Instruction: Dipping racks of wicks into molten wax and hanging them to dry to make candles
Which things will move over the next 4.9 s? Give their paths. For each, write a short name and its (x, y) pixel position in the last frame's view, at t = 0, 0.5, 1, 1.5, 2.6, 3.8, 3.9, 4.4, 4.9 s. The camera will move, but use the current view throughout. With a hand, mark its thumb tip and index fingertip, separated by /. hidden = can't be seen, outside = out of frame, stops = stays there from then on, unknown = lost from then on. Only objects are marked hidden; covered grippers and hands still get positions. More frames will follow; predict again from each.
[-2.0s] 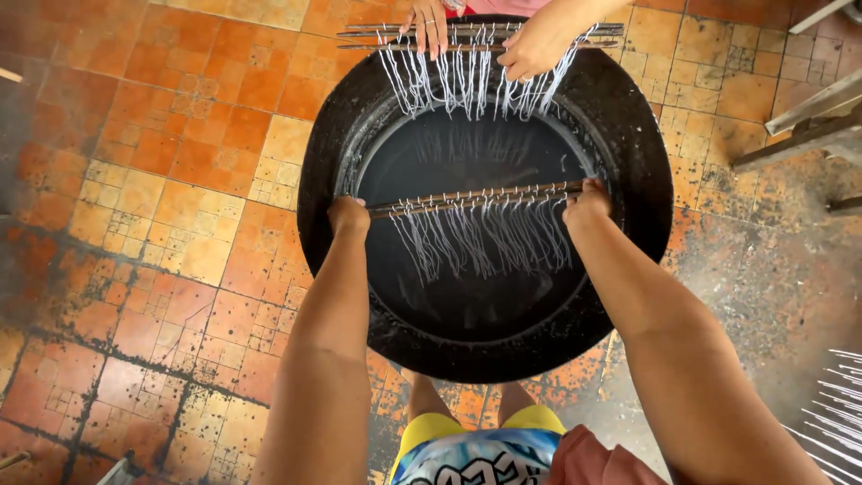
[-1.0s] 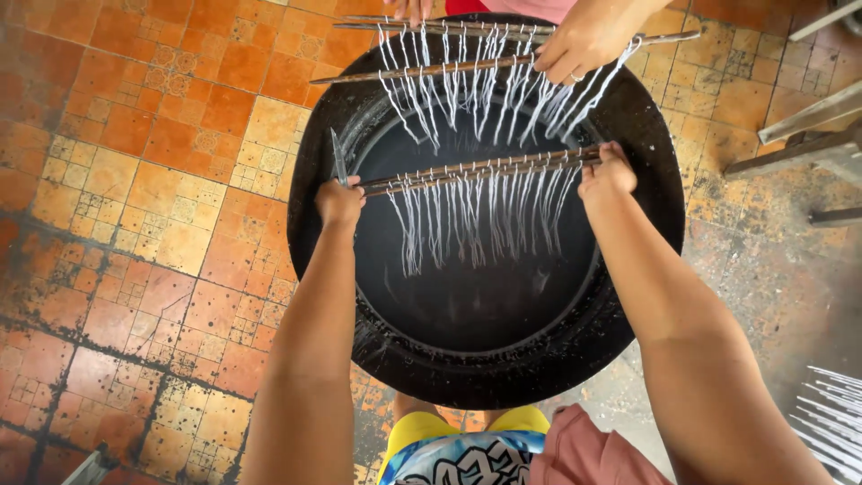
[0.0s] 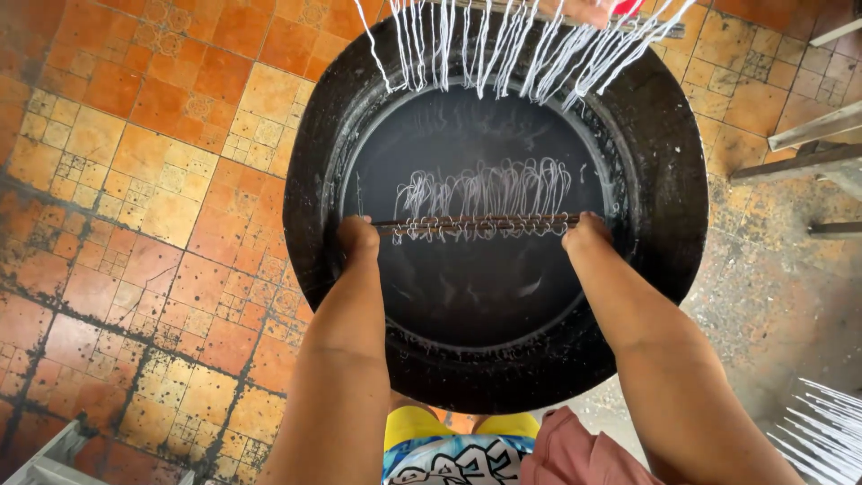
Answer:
bundle of wooden rods with white wicks: (478, 225) (485, 185) (484, 204) (464, 213) (461, 212) (464, 212) (465, 214) (467, 219) (482, 209)
knife with black handle: (354, 205) (342, 166) (330, 180) (336, 191) (335, 192) (334, 195) (334, 198) (337, 205) (335, 198)
left hand: (358, 217)/(367, 219) (357, 191)/(360, 183) (357, 206)/(353, 191) (360, 212)/(358, 204) (358, 215)/(354, 206) (359, 217)/(356, 208) (360, 221)/(357, 212) (364, 225)/(361, 216) (364, 218)/(360, 207)
right hand: (595, 209)/(601, 208) (632, 173)/(641, 169) (629, 189)/(634, 185) (581, 205)/(588, 203) (571, 201)/(579, 200) (578, 200)/(584, 198) (578, 200)/(585, 198) (579, 205)/(586, 202) (610, 201)/(618, 196)

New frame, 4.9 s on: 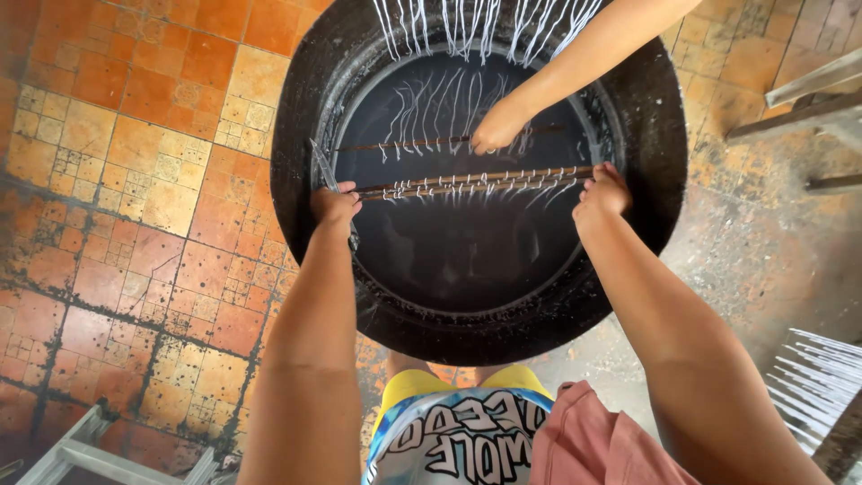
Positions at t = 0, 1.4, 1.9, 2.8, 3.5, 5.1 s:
bundle of wooden rods with white wicks: (471, 182) (474, 313) (465, 334) (483, 337) (485, 353) (485, 360)
single wooden rod with white wicks: hidden hidden hidden hidden (475, 241) (333, 169)
knife with black handle: (327, 178) (296, 332) (290, 339) (472, 309) (471, 236) hidden
left hand: (356, 196)/(352, 187) (328, 324)/(325, 309) (311, 330)/(313, 322) (469, 318)/(475, 302) (460, 252)/(465, 236) (413, 172)/(313, 160)
right hand: (597, 167)/(605, 162) (635, 275)/(644, 273) (638, 298)/(647, 297) (497, 361)/(515, 330) (500, 367)/(517, 335) unknown

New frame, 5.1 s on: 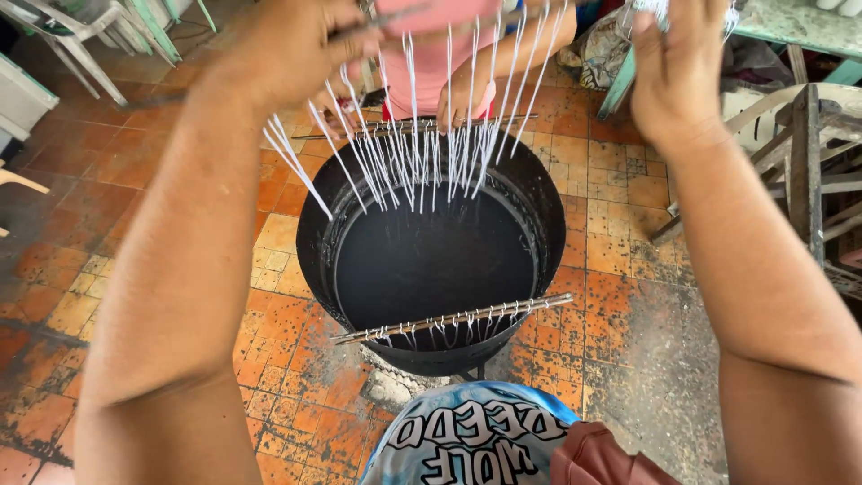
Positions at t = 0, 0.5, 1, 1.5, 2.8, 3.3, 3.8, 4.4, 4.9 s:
single wooden rod with white wicks: (364, 57) (397, 176) (405, 188) (415, 185) (382, 131) (389, 143) (382, 144) (380, 150) (389, 137)
knife with black handle: (377, 22) (401, 164) (383, 129) (268, 248) (528, 206) (474, 192) (384, 235) (416, 223) (412, 244)
left hand: (380, 47)/(358, 63) (403, 176)/(398, 177) (377, 139)/(378, 104) (290, 272)/(285, 259) (475, 282)/(513, 191) (457, 276)/(454, 180) (382, 296)/(375, 225) (399, 285)/(394, 217) (397, 306)/(397, 238)
right hand: (633, 17)/outside (551, 159)/(543, 147) (551, 177)/(548, 175) (564, 176)/(561, 164) (565, 147)/(566, 141) (565, 150)/(566, 142) (574, 135)/(570, 128) (581, 137)/(573, 133) (588, 131)/(581, 125)

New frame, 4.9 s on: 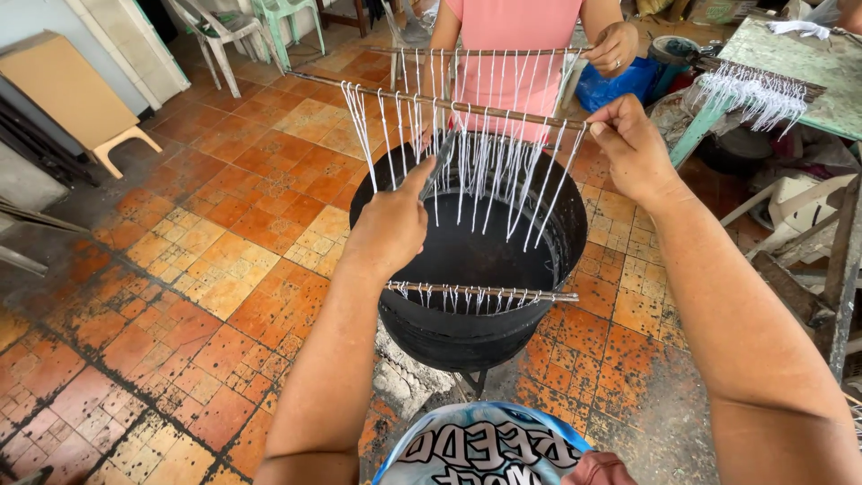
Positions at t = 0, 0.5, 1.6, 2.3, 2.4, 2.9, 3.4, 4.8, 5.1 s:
single wooden rod with white wicks: (442, 102) (433, 86) (463, 104) (450, 129) (451, 120) (460, 101) (454, 95) (459, 121) (461, 129)
knife with black handle: (439, 162) (447, 148) (294, 147) (275, 123) (250, 124) (521, 183) (497, 258) (357, 156) (363, 149)
left hand: (417, 205)/(429, 158) (424, 205)/(444, 159) (322, 163)/(318, 148) (296, 117)/(302, 123) (283, 136)/(272, 126) (498, 228)/(504, 202) (473, 286)/(485, 269) (350, 196)/(350, 162) (353, 183)/(355, 150)
right hand: (600, 123)/(595, 118) (601, 115)/(597, 111) (618, 123)/(614, 121) (604, 142)/(603, 150) (603, 141)/(601, 150) (605, 125)/(604, 138) (601, 117)/(600, 131) (609, 140)/(604, 149) (612, 148)/(608, 154)

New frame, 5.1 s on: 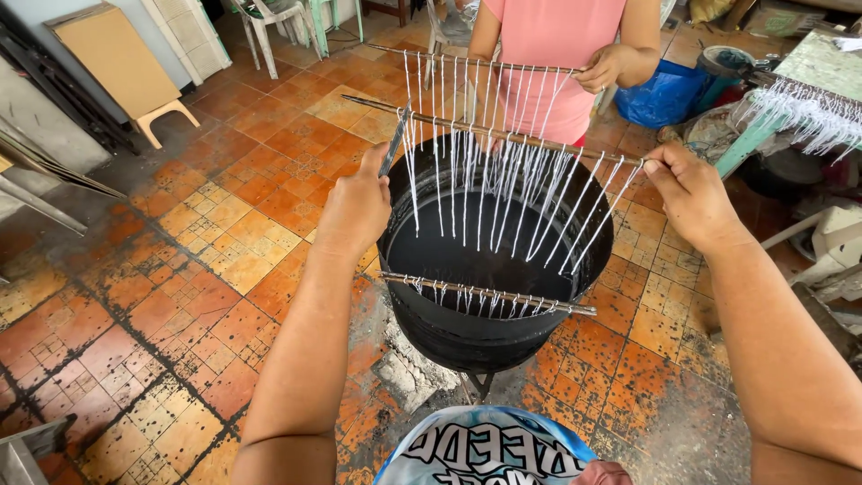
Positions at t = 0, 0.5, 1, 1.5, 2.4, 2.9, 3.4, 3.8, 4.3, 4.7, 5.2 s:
single wooden rod with white wicks: (494, 132) (493, 132) (491, 133) (494, 121) (515, 104) (520, 94) (536, 119) (537, 147) (523, 161) (471, 162) (427, 145)
knife with black handle: (393, 145) (385, 139) (375, 140) (402, 165) (404, 137) (409, 228) (319, 111) (404, 59) (387, 74) (395, 76) (213, 54)
left hand: (381, 180)/(385, 146) (375, 177)/(378, 144) (364, 178)/(365, 147) (389, 191)/(395, 167) (392, 174)/(395, 144) (392, 258)/(404, 226) (339, 161)/(343, 125) (412, 122)/(416, 108) (389, 142)/(391, 139) (405, 138)/(410, 125) (247, 112)/(269, 95)
right hand: (650, 164)/(646, 170) (646, 162)/(641, 170) (645, 161)/(640, 169) (656, 150)/(648, 162) (686, 138)/(677, 147) (692, 132)/(682, 143) (708, 148)/(701, 162) (715, 165)/(711, 178) (700, 178)/(691, 190) (652, 179)/(650, 192) (612, 177)/(611, 191)

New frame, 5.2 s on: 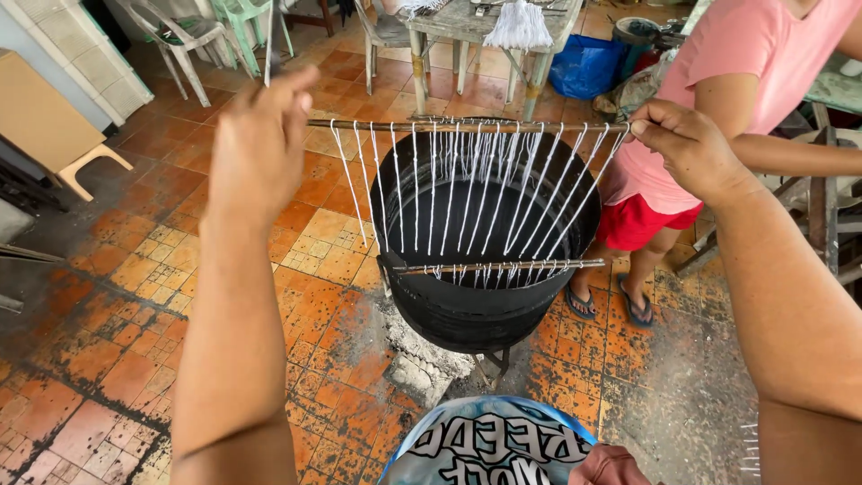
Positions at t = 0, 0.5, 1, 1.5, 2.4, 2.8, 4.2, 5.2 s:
single wooden rod with white wicks: (451, 127) (458, 89) (456, 74) (515, 115) outside outside outside outside
knife with black handle: (269, 57) (499, 182) (479, 250) (335, 192) (673, 219) outside outside outside
left hand: (307, 111)/(324, 92) (487, 227)/(492, 232) (458, 284)/(464, 292) (356, 233)/(369, 227) (652, 292)/(663, 291) outside outside outside
right hand: (635, 123)/(635, 137) (626, 103)/(623, 121) (621, 97)/(618, 111) (698, 159)/(688, 168) outside unknown

